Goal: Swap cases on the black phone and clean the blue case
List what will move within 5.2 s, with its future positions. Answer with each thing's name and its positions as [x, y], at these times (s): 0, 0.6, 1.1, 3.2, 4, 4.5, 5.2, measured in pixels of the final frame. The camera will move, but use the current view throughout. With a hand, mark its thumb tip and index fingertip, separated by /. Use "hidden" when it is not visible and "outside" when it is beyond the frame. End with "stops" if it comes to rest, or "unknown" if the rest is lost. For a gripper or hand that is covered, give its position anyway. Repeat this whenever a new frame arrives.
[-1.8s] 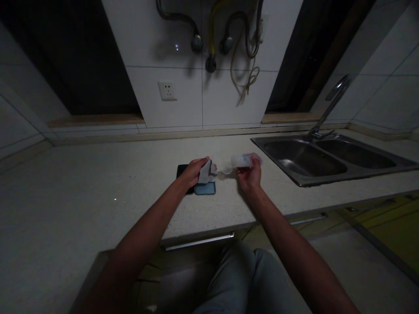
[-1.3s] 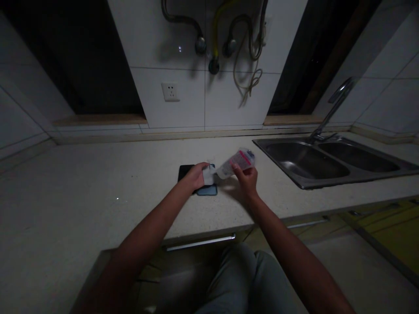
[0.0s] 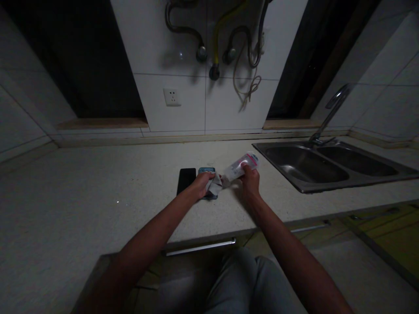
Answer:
white tissue: [215, 185] [213, 184] [212, 185] [223, 180] [221, 181] [222, 178] [222, 176]
blue cartoon phone case: [207, 181] [207, 181] [207, 181] hidden [213, 186] [214, 188] [218, 193]
right hand: [242, 164]/[241, 166] [248, 162]/[245, 163] [229, 172]/[231, 172] [224, 174]/[227, 181] [224, 173]/[224, 179] [226, 172]/[225, 176] [228, 177]/[222, 170]

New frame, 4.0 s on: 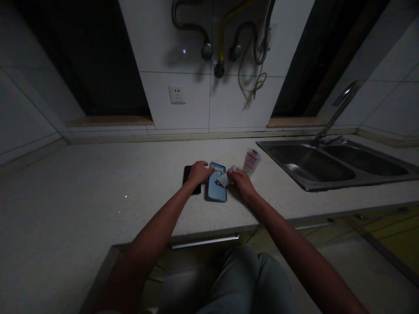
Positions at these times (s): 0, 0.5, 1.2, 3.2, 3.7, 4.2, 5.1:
blue cartoon phone case: [217, 182] [218, 185] stops
left hand: [212, 170]/[211, 168] [218, 167]/[221, 170] [215, 163]/[229, 171] [208, 163]/[223, 167] [209, 163]/[223, 169] unknown
right hand: [228, 170]/[229, 175] [230, 169]/[229, 173] [232, 174]/[226, 167] [216, 191]/[210, 191] [227, 191]/[226, 191] [216, 169]/[213, 171] [229, 192]/[227, 197]

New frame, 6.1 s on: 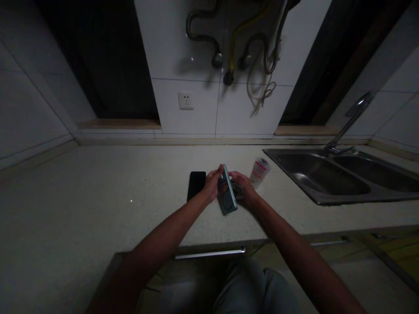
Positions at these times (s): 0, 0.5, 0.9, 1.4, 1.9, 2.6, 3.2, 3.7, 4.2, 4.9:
white tissue: [232, 176] [233, 176] [234, 176] [234, 172] [217, 176] [235, 178] [231, 175] [220, 206] [233, 180] [229, 216]
right hand: [231, 174]/[226, 176] [229, 176]/[224, 178] [236, 174]/[233, 178] [234, 176]/[236, 164] [219, 192]/[213, 182] [235, 187]/[235, 176] [228, 188]/[224, 181] [224, 222]/[215, 215] [222, 199]/[223, 182] [234, 222]/[229, 224]

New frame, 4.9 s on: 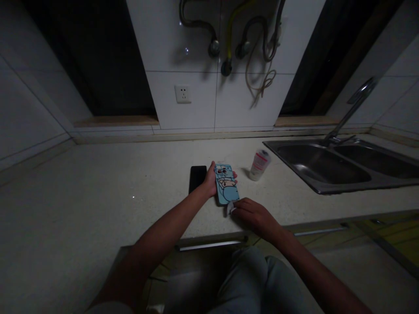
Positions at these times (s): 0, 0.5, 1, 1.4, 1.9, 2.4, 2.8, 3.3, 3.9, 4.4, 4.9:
white tissue: [231, 208] [219, 202] [219, 170] [224, 169] [230, 169] [233, 190] [231, 178] [227, 178] [242, 178] [215, 173] [220, 167]
blue cartoon phone case: [227, 184] [225, 182] [225, 185] [229, 187] [227, 184] [224, 181] [223, 181] [223, 176] [231, 184] stops
black phone with white back: [198, 180] [198, 180] [198, 180] [198, 180] [198, 180] [198, 180] [198, 180] [198, 180] [198, 180] [201, 179] [209, 171]
left hand: [214, 163]/[231, 168] [213, 162]/[230, 166] [215, 161]/[230, 166] [216, 161]/[233, 164] [216, 162]/[230, 163] [208, 162]/[225, 164] [208, 162]/[222, 163] [215, 156]/[219, 159] [208, 171]/[195, 167] [211, 177]/[202, 172] [208, 162]/[213, 163]
right hand: [236, 214]/[232, 216] [228, 205]/[225, 209] [221, 179]/[219, 181] [220, 163]/[220, 164] [233, 165]/[230, 165] [236, 187]/[240, 194] [236, 176]/[233, 173] [222, 179]/[225, 179] [239, 179]/[241, 177] [216, 170]/[216, 172] [221, 165]/[217, 168]

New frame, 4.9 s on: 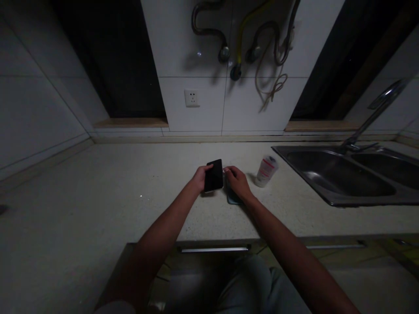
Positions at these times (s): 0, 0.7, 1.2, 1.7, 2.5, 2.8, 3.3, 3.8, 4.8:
white tissue: [225, 171] [236, 171] [225, 168] [212, 182] [228, 174] [219, 170] [224, 194] [224, 163] [229, 167]
black phone with white back: [213, 175] [218, 183] [221, 186] [216, 183] [220, 185] stops
left hand: [213, 166]/[219, 167] [204, 164]/[224, 168] [210, 166]/[228, 170] [207, 166]/[222, 171] [211, 165]/[226, 169] [212, 165]/[225, 168] [210, 165]/[227, 170] stops
right hand: [226, 169]/[222, 172] [237, 168]/[238, 160] [226, 170]/[222, 166] [215, 193]/[206, 189] [227, 178]/[225, 176] [221, 171]/[217, 172] [226, 199]/[221, 199] [223, 163]/[220, 161] [226, 167]/[224, 166]

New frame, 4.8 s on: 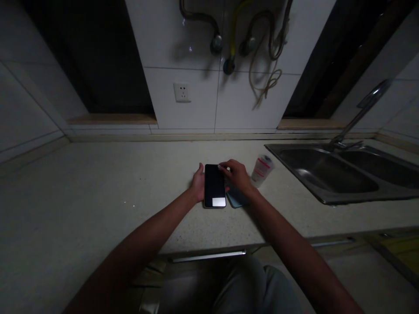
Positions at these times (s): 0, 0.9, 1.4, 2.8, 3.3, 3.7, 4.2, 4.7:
white tissue: [223, 167] [206, 172] [206, 188] [214, 177] [218, 181] [217, 182] [219, 181] [218, 176]
black phone with white back: [215, 186] [217, 189] [206, 178] [205, 177] [206, 177] [204, 176] [206, 172] [203, 174]
left hand: [202, 163]/[221, 170] [204, 163]/[222, 168] [192, 162]/[210, 163] [188, 162]/[207, 160] [189, 161]/[207, 161] [187, 160]/[205, 160] [194, 159]/[211, 162] [197, 157]/[206, 166]
right hand: [220, 168]/[218, 166] [210, 179]/[202, 176] [208, 192]/[205, 192] [211, 181]/[218, 178] [214, 186]/[221, 182] [215, 187]/[221, 182] [216, 182]/[219, 180] [217, 174]/[221, 173]

